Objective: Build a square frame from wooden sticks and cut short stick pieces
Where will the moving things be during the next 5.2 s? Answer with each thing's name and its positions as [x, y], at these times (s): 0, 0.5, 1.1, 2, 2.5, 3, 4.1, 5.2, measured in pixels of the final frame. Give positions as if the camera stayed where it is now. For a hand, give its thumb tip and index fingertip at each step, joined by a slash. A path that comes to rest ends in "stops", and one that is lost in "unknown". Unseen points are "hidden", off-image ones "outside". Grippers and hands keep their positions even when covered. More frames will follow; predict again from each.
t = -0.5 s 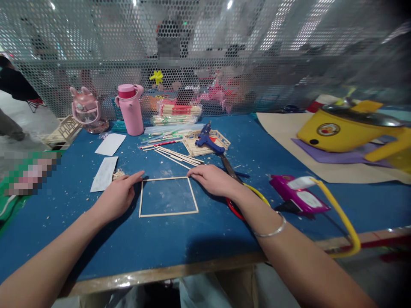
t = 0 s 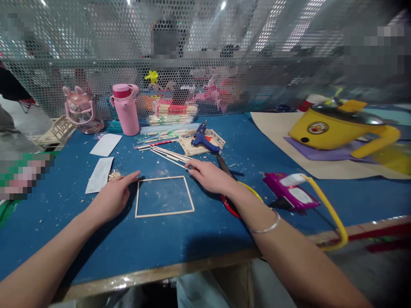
blue hot glue gun: [202, 138] [207, 135] [212, 132] [240, 120] [273, 103] [208, 151] [210, 167] [210, 166]
cutters with red and yellow handles: [228, 175] [228, 175] [228, 175] [230, 179] [220, 178] [212, 177] stops
left hand: [127, 188]/[140, 173] [126, 186]/[137, 171] [126, 184]/[137, 172] [238, 221]/[235, 211] [226, 215]/[220, 216] [176, 215]/[178, 207] [153, 210]/[156, 190] [153, 210]/[157, 191]

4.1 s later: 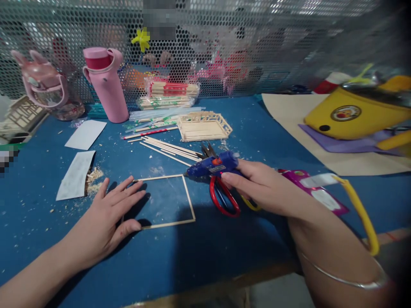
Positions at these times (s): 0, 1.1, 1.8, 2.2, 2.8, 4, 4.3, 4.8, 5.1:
blue hot glue gun: [215, 165] [216, 164] [212, 168] [212, 168] [213, 167] [233, 210] [238, 222] [246, 222] [251, 219]
left hand: [141, 222]/[146, 194] [141, 222]/[147, 195] [142, 223]/[147, 195] [141, 223]/[147, 194] [140, 223]/[146, 195] [167, 229]/[158, 223] [167, 228]/[157, 224] [171, 212]/[172, 208] [188, 207]/[183, 202]

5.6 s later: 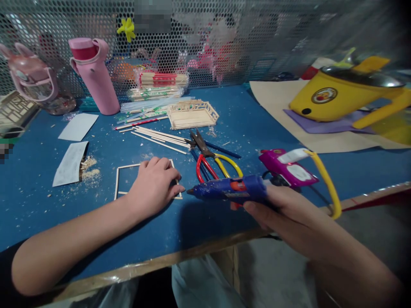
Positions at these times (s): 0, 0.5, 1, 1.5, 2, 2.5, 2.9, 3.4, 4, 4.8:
blue hot glue gun: [232, 190] [228, 191] [224, 191] [227, 193] [226, 190] [227, 190] [222, 194] stops
left hand: [184, 186]/[179, 179] [159, 201]/[160, 201] [164, 199]/[167, 199] [155, 194]/[162, 189] [112, 208]/[119, 199] [112, 207]/[119, 205] [112, 209]/[120, 206] stops
right hand: [240, 200]/[233, 208] [235, 200]/[227, 206] [231, 202]/[218, 200] [235, 204]/[226, 206] [227, 197]/[223, 203] [225, 198]/[221, 201] [226, 203]/[227, 213] [225, 206]/[223, 211] [226, 206]/[211, 199] [228, 207]/[219, 205]

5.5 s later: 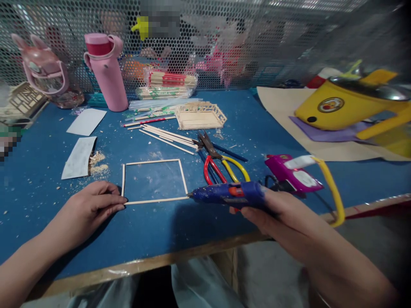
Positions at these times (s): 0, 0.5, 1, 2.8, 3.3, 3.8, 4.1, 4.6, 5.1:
blue hot glue gun: [231, 194] [229, 196] [234, 198] hidden hidden hidden [158, 148] [147, 138] [139, 147]
left hand: [120, 206]/[128, 202] [121, 206]/[128, 202] [120, 206]/[127, 202] [124, 183]/[130, 181] [125, 183]/[131, 181] [125, 183]/[130, 182] [119, 173]/[124, 174] [121, 175]/[127, 176] [121, 176]/[127, 176]
right hand: [238, 206]/[229, 208] [235, 207]/[220, 201] [240, 209]/[228, 204] unknown

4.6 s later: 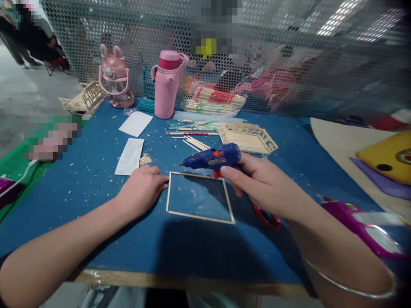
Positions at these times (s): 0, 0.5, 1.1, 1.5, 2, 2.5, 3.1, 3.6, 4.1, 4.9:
blue hot glue gun: [214, 158] [200, 164] [197, 166] [196, 166] [205, 165] [209, 201] [201, 206] [214, 187] [200, 168] [200, 165]
right hand: [220, 166]/[217, 174] [205, 171]/[203, 178] [201, 172]/[194, 168] [201, 173]/[195, 170] [211, 174]/[205, 174] [216, 212]/[211, 211] [209, 217]/[201, 211] [220, 196]/[216, 197] [203, 175]/[196, 168] [205, 172]/[199, 164]

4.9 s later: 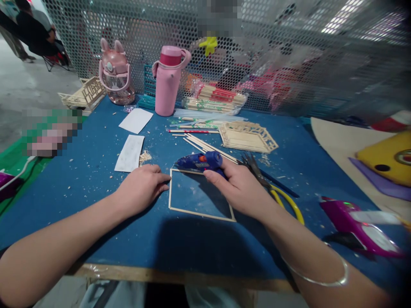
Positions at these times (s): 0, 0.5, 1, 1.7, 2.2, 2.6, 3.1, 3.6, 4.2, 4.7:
blue hot glue gun: [200, 162] [270, 169] [276, 177] [269, 176] [285, 173] [298, 128] [257, 135] [258, 138] stops
left hand: [168, 184]/[170, 182] [170, 180]/[171, 173] [211, 176]/[208, 177] [210, 175]/[203, 178] [210, 175]/[204, 178] [191, 171]/[186, 166] [178, 179]/[176, 175] [177, 183]/[176, 180] [168, 191]/[166, 195] [169, 194]/[165, 197]
right hand: [205, 169]/[199, 161] [277, 175]/[273, 184] [287, 183]/[271, 186] [280, 183]/[263, 182] [294, 180]/[279, 184] [290, 144]/[304, 116] [261, 142]/[260, 137] [261, 210]/[254, 187] [189, 212]/[188, 211] [189, 210]/[188, 215]

